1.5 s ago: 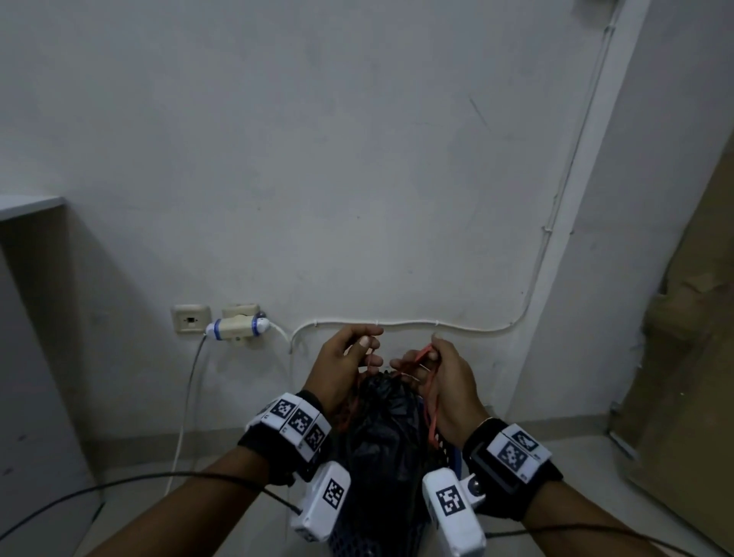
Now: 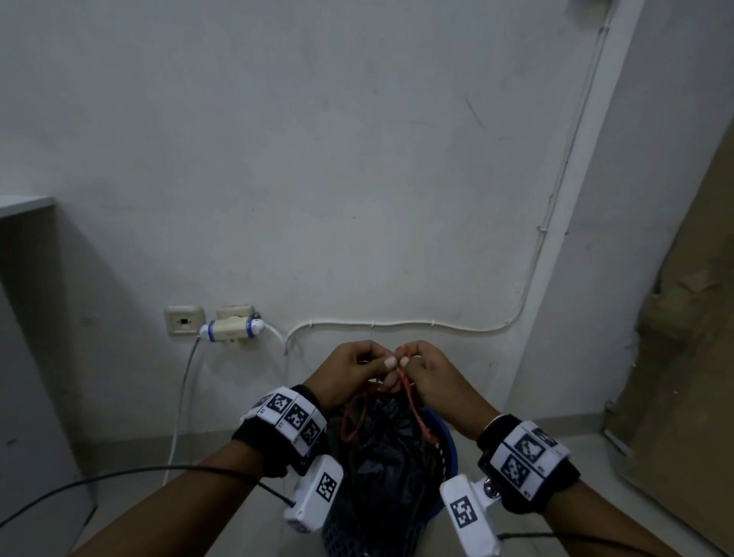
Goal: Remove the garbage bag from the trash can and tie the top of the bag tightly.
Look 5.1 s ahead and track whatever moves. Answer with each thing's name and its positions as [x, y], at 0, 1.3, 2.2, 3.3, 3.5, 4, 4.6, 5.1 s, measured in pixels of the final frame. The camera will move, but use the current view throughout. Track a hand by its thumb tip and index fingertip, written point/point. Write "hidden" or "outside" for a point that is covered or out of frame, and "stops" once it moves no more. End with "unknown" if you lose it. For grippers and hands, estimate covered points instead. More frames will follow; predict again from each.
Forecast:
left hand: [395, 360]/[395, 366] [390, 332]/[390, 342] [381, 328]/[381, 331] [389, 371]/[399, 380] [389, 365]/[397, 374] [390, 375]/[393, 377] [397, 370]/[393, 370] [394, 371]/[396, 373]
right hand: [403, 355]/[394, 361] [402, 354]/[399, 357] [396, 344]/[386, 346] [395, 375]/[395, 375] [394, 372]/[394, 375] [394, 370]/[391, 364] [402, 364]/[400, 368] [411, 359]/[405, 354]

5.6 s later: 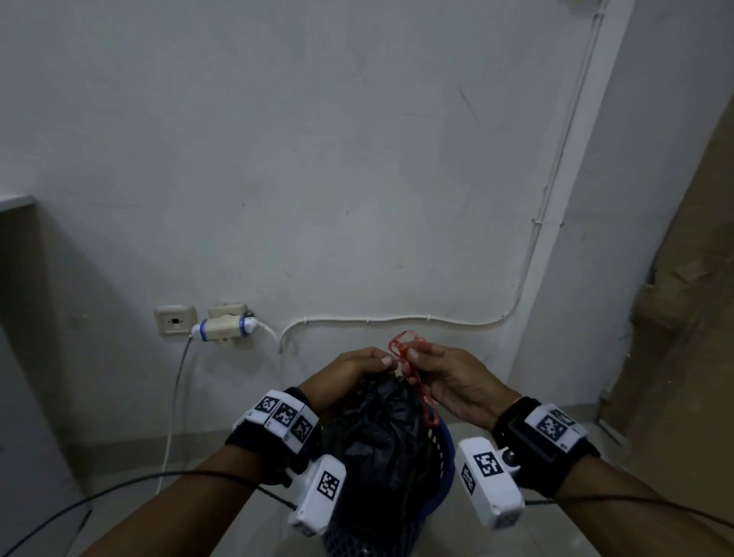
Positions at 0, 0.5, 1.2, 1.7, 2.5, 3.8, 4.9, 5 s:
filled black garbage bag with red drawstring: [380, 451] [379, 456] [390, 444] [389, 443] [389, 410] [383, 448] [376, 458] [376, 458]
left hand: [394, 364]/[402, 366] [403, 376]/[405, 377] [399, 349]/[398, 367] [383, 353]/[391, 353] [361, 304]/[360, 321] [380, 386]/[381, 379] [368, 447]/[355, 417] [371, 457]/[358, 416]
right hand: [408, 355]/[397, 348] [401, 369]/[399, 366] [398, 352]/[407, 357] [398, 348]/[400, 349] [393, 364]/[422, 324] [385, 405]/[385, 391] [361, 469]/[351, 439] [363, 462]/[351, 443]

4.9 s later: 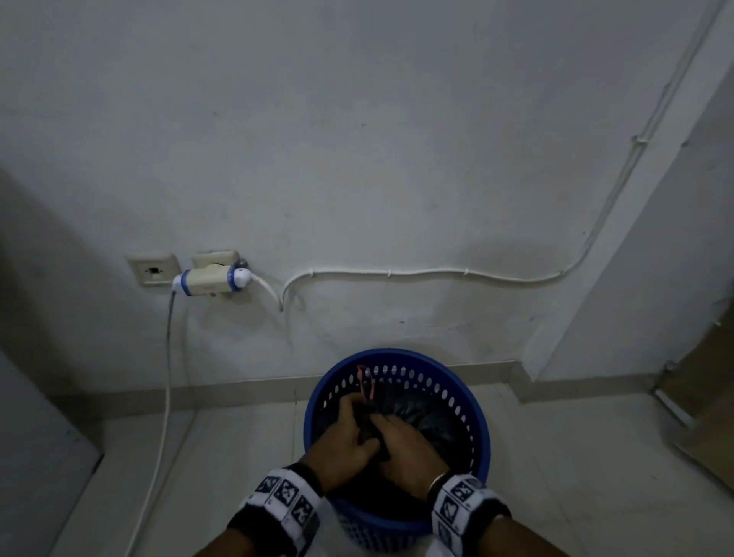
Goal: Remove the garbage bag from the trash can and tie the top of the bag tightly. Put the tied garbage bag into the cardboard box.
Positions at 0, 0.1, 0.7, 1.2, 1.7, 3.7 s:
left hand: [383, 438]/[368, 396] [385, 451]/[371, 397] [388, 418]/[388, 409] [370, 413]/[364, 407] [374, 467]/[345, 452] unknown
right hand: [373, 456]/[363, 419] [376, 449]/[363, 423] [377, 441]/[388, 400] [375, 491]/[373, 411] [377, 462]/[382, 443] unknown

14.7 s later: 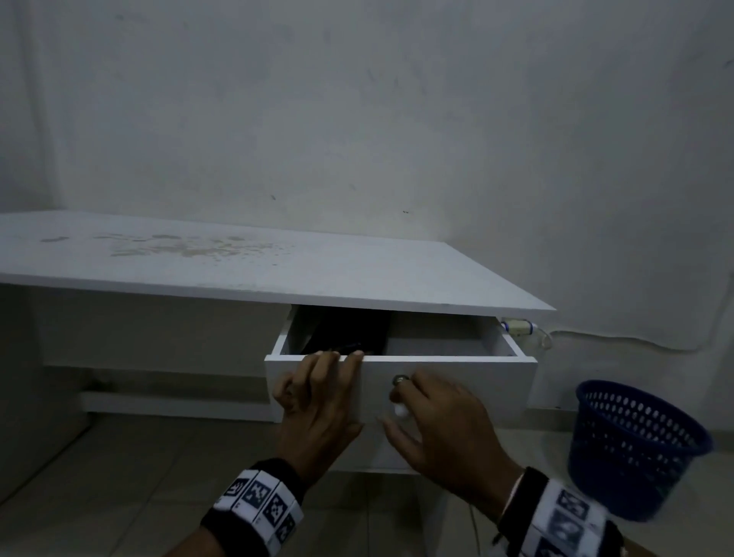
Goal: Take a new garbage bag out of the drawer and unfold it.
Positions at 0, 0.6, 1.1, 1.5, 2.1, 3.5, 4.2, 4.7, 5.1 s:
white desk drawer: [400, 379] [407, 401] [409, 400] [409, 401] [408, 400] [391, 332] [391, 323] [386, 322] hidden
folded black garbage bag: [347, 333] [345, 350] [339, 346] [344, 354] [378, 262] [393, 272] [393, 272] [395, 259] [390, 169]
left hand: [360, 427]/[352, 353] [366, 453]/[360, 376] [368, 452]/[361, 377] [368, 448]/[359, 376] [363, 458]/[364, 378] [326, 355]/[359, 314] [380, 332]/[389, 330] [377, 281]/[364, 279] [361, 140]/[364, 153]
right hand: [382, 419]/[393, 409] [384, 352]/[332, 329] [362, 381]/[310, 367] [352, 345]/[315, 353] [389, 252]/[355, 256] [388, 344]/[389, 332] [390, 338]/[385, 331] [398, 284]/[387, 278] [421, 164]/[422, 157]

